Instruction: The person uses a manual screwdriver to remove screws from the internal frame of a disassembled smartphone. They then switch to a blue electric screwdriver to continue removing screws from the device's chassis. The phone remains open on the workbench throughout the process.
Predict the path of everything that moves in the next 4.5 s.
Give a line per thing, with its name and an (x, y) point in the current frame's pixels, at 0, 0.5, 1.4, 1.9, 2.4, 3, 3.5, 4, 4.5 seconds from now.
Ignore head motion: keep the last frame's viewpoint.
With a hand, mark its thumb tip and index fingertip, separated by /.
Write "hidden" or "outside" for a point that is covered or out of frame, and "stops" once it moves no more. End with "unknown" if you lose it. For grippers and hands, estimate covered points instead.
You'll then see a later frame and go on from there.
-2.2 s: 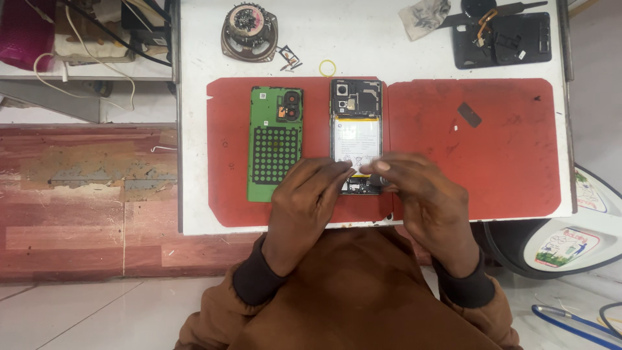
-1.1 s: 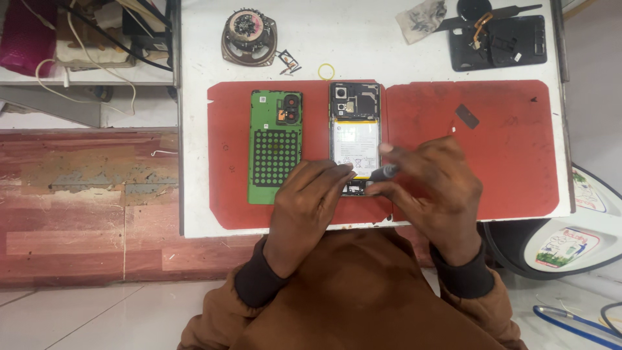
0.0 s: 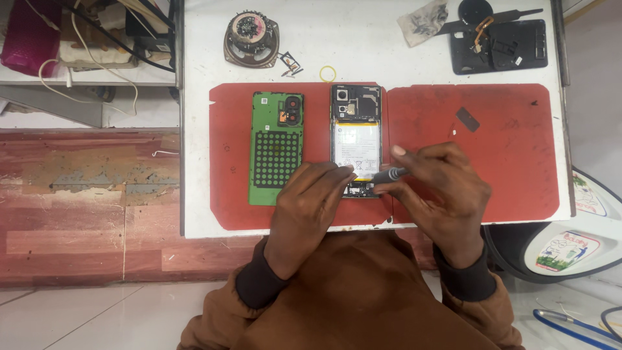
silver precision screwdriver: (389, 175) (379, 180) (399, 156) (400, 157) (403, 159) (405, 160) (406, 160) (404, 160) (436, 163)
right hand: (398, 177)/(388, 154) (401, 181)/(382, 159) (390, 162)/(433, 114) (395, 164)/(437, 114) (397, 166)/(441, 117) (398, 167)/(442, 120) (399, 168)/(444, 120) (398, 169)/(442, 119) (422, 172)/(465, 119)

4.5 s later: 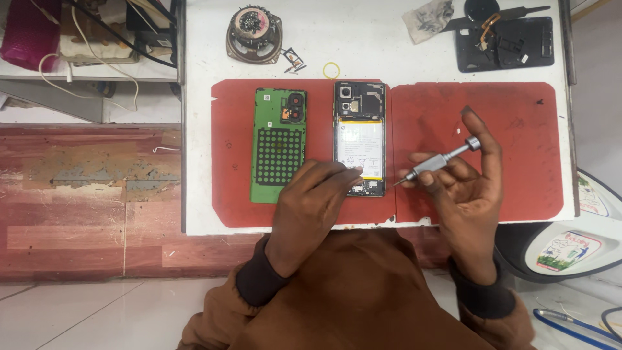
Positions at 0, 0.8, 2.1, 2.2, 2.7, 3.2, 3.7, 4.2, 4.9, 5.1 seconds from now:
silver precision screwdriver: (439, 161) (427, 167) (428, 175) (428, 174) (402, 194) (404, 194) (398, 194) (407, 187) (404, 193) (405, 188)
left hand: (351, 186)/(356, 172) (355, 187)/(360, 175) (364, 204)/(374, 190) (366, 204)/(374, 191) (355, 191)/(364, 181) (354, 192)/(363, 181) (353, 193)/(363, 181) (352, 188)/(360, 175) (345, 182)/(355, 170) (348, 180)/(353, 168)
right hand: (425, 170)/(470, 117) (417, 177)/(452, 124) (415, 182)/(461, 132) (415, 182)/(459, 134) (417, 192)/(410, 179) (416, 191)/(413, 182) (423, 196)/(407, 188) (414, 191)/(413, 167) (422, 190)/(409, 178) (420, 186)/(410, 172)

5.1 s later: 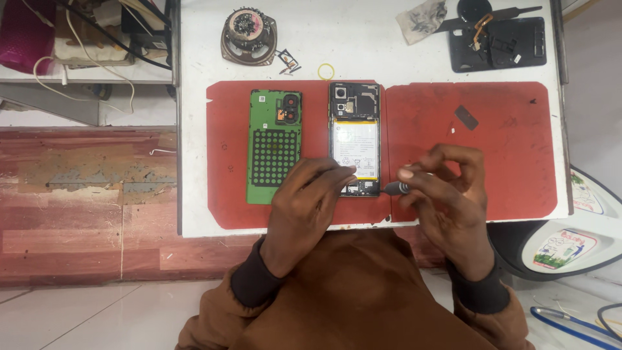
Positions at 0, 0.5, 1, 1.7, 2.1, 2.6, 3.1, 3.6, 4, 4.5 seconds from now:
silver precision screwdriver: (399, 188) (392, 195) (389, 194) (391, 192) (389, 196) (404, 193) (395, 196) (419, 170) (399, 166) (396, 167)
right hand: (414, 186)/(403, 172) (410, 189)/(395, 181) (410, 194)/(387, 183) (405, 196)/(397, 176) (404, 198)/(393, 181) (390, 202)/(413, 165) (403, 194)/(400, 176) (415, 175)/(466, 136) (396, 172)/(441, 129) (394, 172)/(434, 130)

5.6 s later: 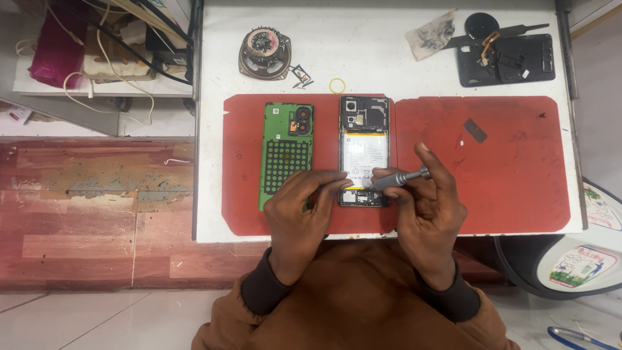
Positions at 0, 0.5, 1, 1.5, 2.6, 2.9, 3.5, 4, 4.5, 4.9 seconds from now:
silver precision screwdriver: (395, 180) (370, 187) (369, 187) (362, 193) (362, 190) (381, 175) (379, 174) (385, 181) (371, 186) (361, 193)
left hand: (335, 179)/(337, 173) (315, 182)/(336, 167) (333, 179)/(336, 174) (311, 183)/(333, 168) (330, 189)/(317, 190) (334, 190)/(332, 186) (335, 192)/(337, 188) (337, 196)/(334, 171) (325, 176)/(322, 170) (326, 177)/(321, 170)
right hand: (394, 182)/(421, 142) (393, 189)/(371, 168) (396, 189)/(370, 171) (386, 193)/(359, 182) (383, 184)/(357, 166) (380, 177)/(397, 131) (373, 180)/(412, 133) (376, 186)/(419, 148) (371, 191)/(397, 145) (369, 195)/(374, 164)

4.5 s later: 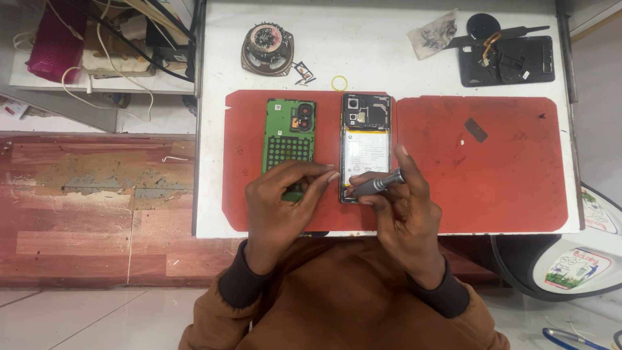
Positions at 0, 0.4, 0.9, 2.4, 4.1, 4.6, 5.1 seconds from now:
silver precision screwdriver: (375, 185) (365, 192) hidden hidden (538, 147) (529, 145) (528, 147)
left hand: (330, 174)/(327, 169) (330, 175)/(326, 168) (328, 175)/(325, 168) (262, 154)/(239, 127) unknown
right hand: (375, 190)/(402, 144) (373, 194)/(380, 162) (374, 211)/(343, 198) (376, 195)/(345, 176) (527, 141)/(551, 103) (517, 138)/(533, 106) (515, 134)/(527, 110)

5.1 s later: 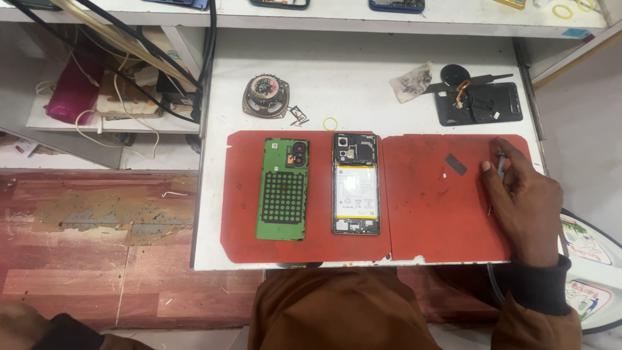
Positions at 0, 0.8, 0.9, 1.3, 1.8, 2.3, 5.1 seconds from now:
silver precision screwdriver: (499, 175) (501, 176) (496, 176) (495, 175) (511, 163) (504, 164) (504, 157)
left hand: outside outside/(16, 264) outside/(11, 257) (62, 186)/(34, 161) (165, 194)/(177, 175) (187, 183)/(198, 144) outside
right hand: (486, 164)/(495, 144) (488, 164)/(501, 144) (487, 164)/(507, 142) (486, 170)/(511, 141) (508, 158)/(513, 151) (499, 160)/(509, 155) (491, 149)/(515, 148)

